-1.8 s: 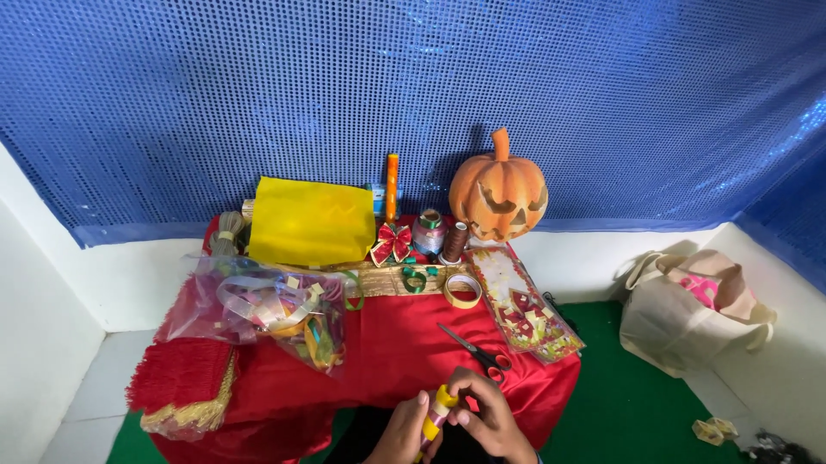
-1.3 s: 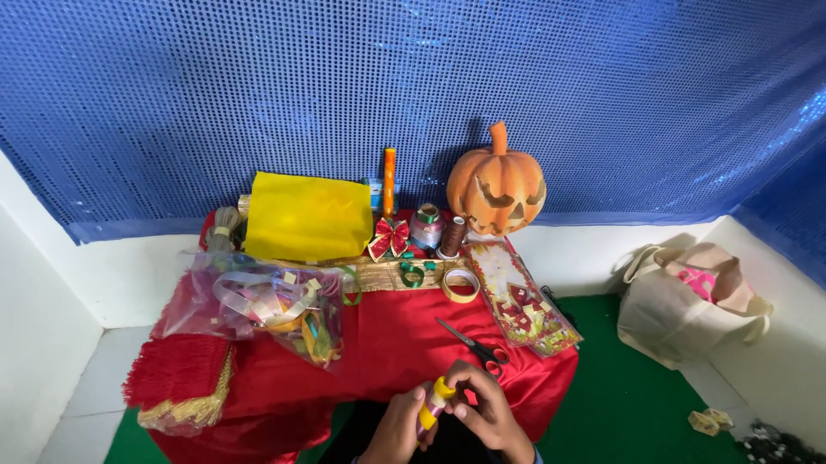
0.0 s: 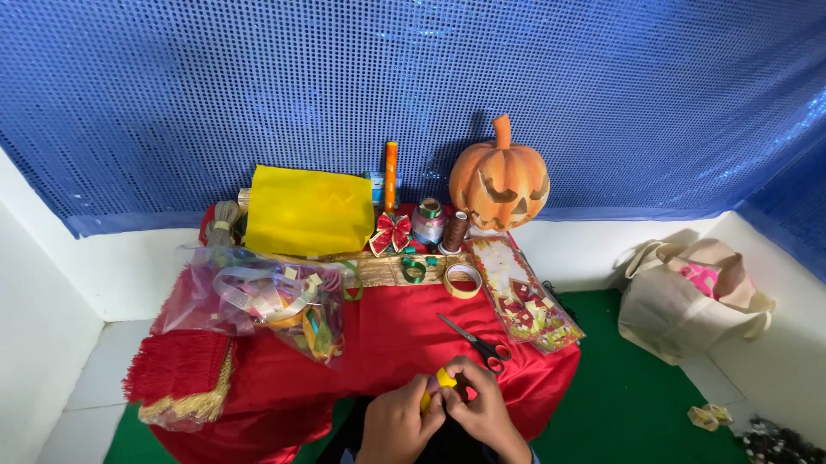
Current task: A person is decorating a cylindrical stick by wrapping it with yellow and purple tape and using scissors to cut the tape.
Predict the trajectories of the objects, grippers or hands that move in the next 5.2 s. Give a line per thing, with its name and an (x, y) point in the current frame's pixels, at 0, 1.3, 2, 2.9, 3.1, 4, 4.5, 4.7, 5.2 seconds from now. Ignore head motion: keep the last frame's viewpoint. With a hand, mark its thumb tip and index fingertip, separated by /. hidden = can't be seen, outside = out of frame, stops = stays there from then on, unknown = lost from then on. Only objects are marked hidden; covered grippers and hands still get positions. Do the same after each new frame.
purple stick with yellow spiral stripes: (429, 398) (426, 417) (423, 418) (382, 382) (404, 362) (406, 351) (408, 353) (409, 353) (397, 348)
left hand: (434, 399)/(426, 390) (419, 392)/(439, 418) (419, 388)/(441, 412) (346, 325)/(371, 324) (351, 322)/(395, 304) (408, 354)/(420, 343) (407, 357)/(422, 343) (410, 360)/(422, 344) (399, 357)/(405, 338)
right hand: (447, 394)/(446, 378) (446, 401)/(443, 384) (441, 396)/(441, 378) (415, 451)/(395, 458) (421, 436)/(406, 435) (406, 424)/(421, 399) (404, 426)/(420, 399) (405, 424)/(419, 401) (406, 427)/(416, 394)

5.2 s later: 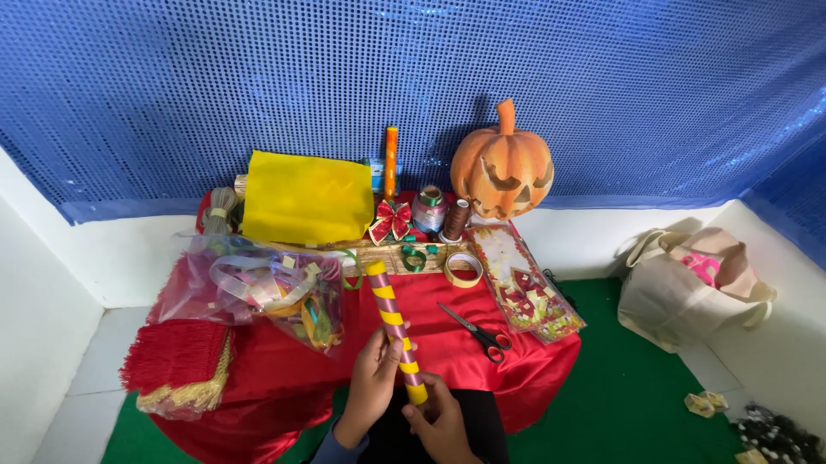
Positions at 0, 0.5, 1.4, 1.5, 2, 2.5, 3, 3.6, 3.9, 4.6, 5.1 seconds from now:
left hand: (400, 342)/(406, 324) (400, 343)/(398, 332) (400, 345)/(399, 333) (400, 345)/(399, 333) (401, 344)/(398, 339) (407, 344)/(391, 344) (416, 347)/(398, 349) (418, 346)/(400, 350) stops
right hand: (405, 411)/(416, 379) (409, 409)/(411, 385) (419, 400)/(408, 393) (419, 402)/(407, 394) (417, 403)/(406, 394) (409, 410)/(405, 401) (422, 403)/(408, 395) (427, 403)/(404, 386) stops

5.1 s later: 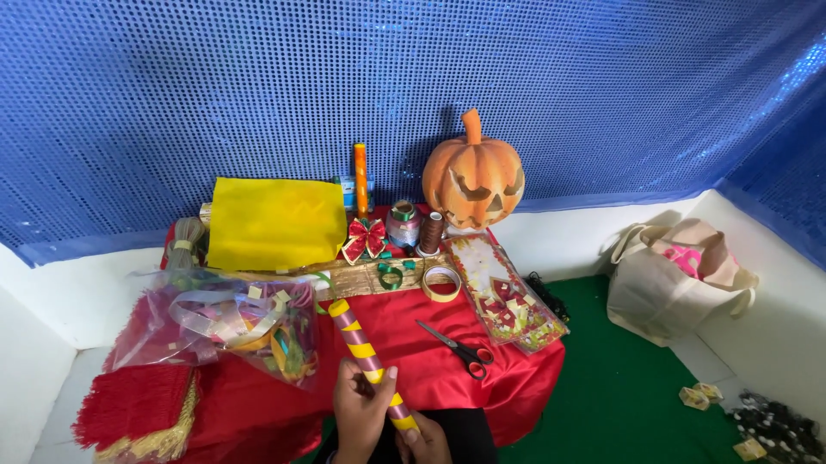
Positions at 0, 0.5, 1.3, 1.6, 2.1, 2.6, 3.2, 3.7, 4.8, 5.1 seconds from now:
purple stick with yellow spiral stripes: (373, 370) (373, 368) (359, 369) (356, 371) (391, 387) (381, 378) (315, 376) (318, 376) (275, 360) (68, 322)
short plain green ribbon strip: (327, 284) (327, 284) (327, 284) (327, 284) (327, 284) (327, 284) (311, 297) (338, 312) (374, 329) (381, 306)
left hand: (394, 375)/(377, 378) (394, 375)/(379, 375) (376, 379)/(363, 373) (373, 381)/(361, 372) (385, 406)/(376, 379) (386, 375)/(398, 383) (311, 361)/(329, 356) (314, 357)/(333, 350) (257, 342)/(263, 320) (99, 291)/(70, 288)
right hand: (409, 429)/(390, 415) (412, 427)/(393, 406) (413, 415)/(398, 407) (408, 411)/(399, 403) (431, 331)/(419, 335) (387, 318)/(379, 325) (326, 324)/(318, 301) (366, 323)/(356, 321) (392, 294)/(388, 288) (396, 286)/(396, 267)

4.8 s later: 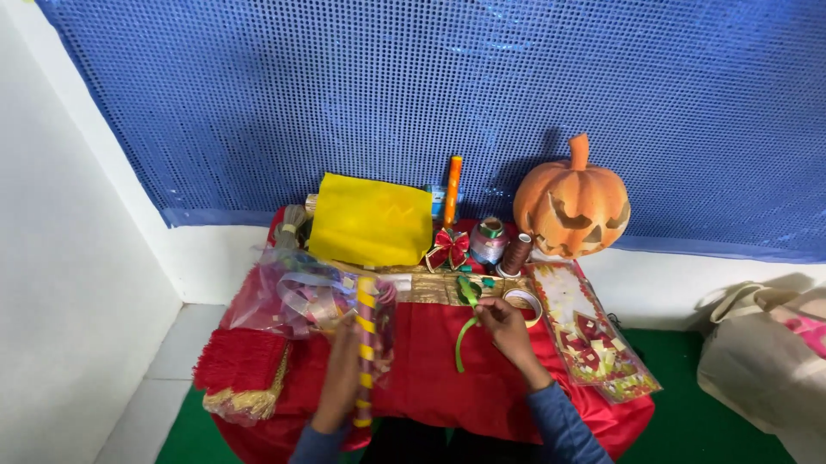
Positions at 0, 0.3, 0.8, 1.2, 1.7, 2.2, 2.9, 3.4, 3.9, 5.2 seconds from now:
purple stick with yellow spiral stripes: (365, 351) (217, 281) (251, 266) (269, 251) (285, 241) (244, 240) (210, 205) (361, 184) (487, 265) (471, 351)
short plain green ribbon strip: (461, 342) (469, 320) (467, 324) (471, 321) (471, 320) (470, 319) (473, 322) (495, 327) stops
glittery green ribbon: hidden hidden hidden hidden hidden (284, 251) (257, 217) (390, 192) (507, 295) (495, 384)
left hand: (354, 330)/(360, 311) (243, 259)/(222, 253) (274, 256)/(270, 251) (281, 255)/(272, 254) (293, 257)/(284, 256) (264, 235)/(253, 240) (222, 185)/(212, 186) (390, 170)/(380, 176) (516, 274)/(503, 273) (482, 359)/(484, 335)
right hand: (478, 310)/(475, 304) (483, 303)/(485, 284) (472, 316)/(469, 292) (475, 319)/(470, 297) (468, 324)/(463, 303) (469, 328)/(464, 306) (468, 327)/(461, 305) (472, 301)/(466, 281) (522, 299)/(521, 269) (534, 355)/(493, 345)

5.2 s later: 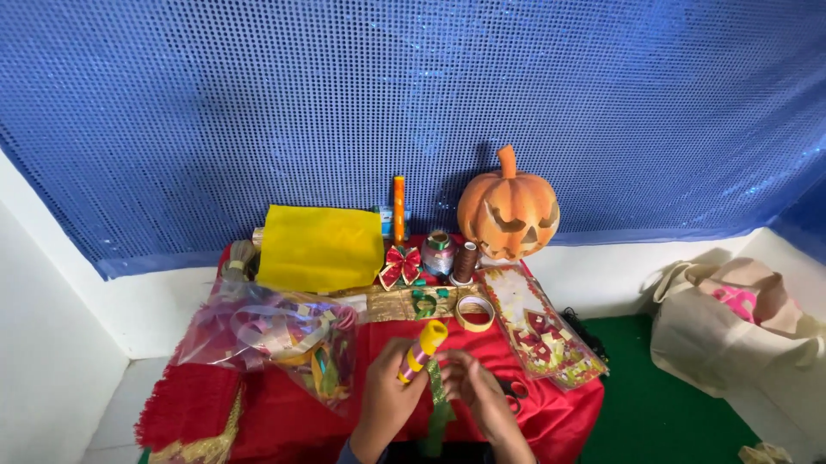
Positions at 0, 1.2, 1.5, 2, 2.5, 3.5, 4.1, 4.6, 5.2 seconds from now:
purple stick with yellow spiral stripes: (412, 365) (439, 397) (441, 403) (437, 416) (431, 420) (426, 428) stops
glittery green ribbon: (438, 393) (460, 367) (453, 383) (444, 391) (440, 402) (438, 400) (436, 402) (432, 405) (437, 411)
left hand: (423, 371)/(422, 347) (429, 385)/(448, 387) (437, 391)/(448, 390) (432, 404)/(453, 388) (422, 391)/(446, 398) (418, 399)/(445, 414) (414, 390)/(439, 428) (411, 387)/(432, 435) (411, 388)/(434, 438)
right hand: (474, 359)/(438, 356) (469, 370)/(467, 356) (455, 382)/(464, 358) (446, 389)/(454, 354) (442, 402)/(451, 364) (450, 404)/(454, 397) (442, 410)/(445, 395) (442, 409)/(443, 386) (446, 412)/(448, 407)

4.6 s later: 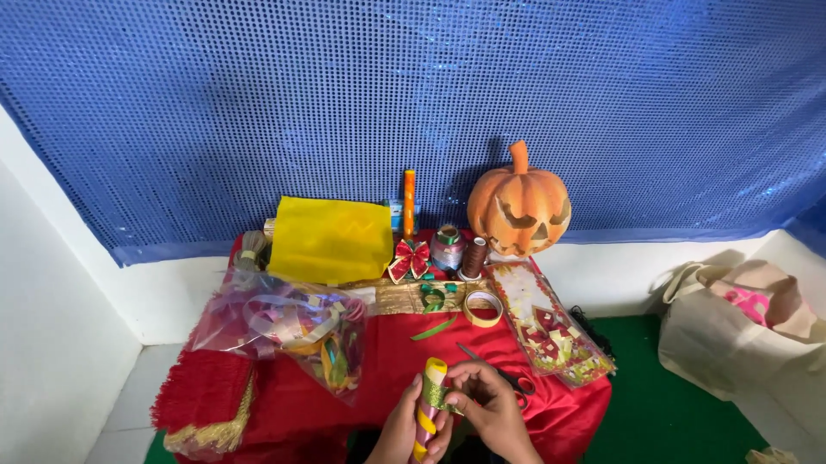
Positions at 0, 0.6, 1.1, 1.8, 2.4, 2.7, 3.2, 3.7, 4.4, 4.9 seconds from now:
purple stick with yellow spiral stripes: (427, 414) (425, 413) (430, 414) (427, 418) (433, 412) (437, 414) (443, 416) (446, 414) (445, 424) (444, 425)
glittery green ribbon: (438, 394) (442, 400) (446, 397) (441, 403) (461, 414) (472, 412) (457, 407) (461, 403) (464, 420) (464, 420)
left hand: (417, 376)/(436, 424) (417, 377)/(438, 427) (421, 386)/(447, 391) (417, 388)/(441, 422) (426, 394)/(444, 382) (433, 393)/(448, 387) (431, 394)/(448, 378) (451, 399)/(458, 387) (440, 396)/(458, 394) (437, 390)/(456, 403)
right hand: (447, 399)/(448, 376) (451, 402)/(453, 397) (452, 408)/(453, 389) (448, 410)/(450, 399) (463, 413)/(465, 405) (474, 407)/(476, 400) (461, 407)/(463, 401) (461, 406)/(466, 402) (459, 409)/(469, 390) (462, 410)/(469, 392)

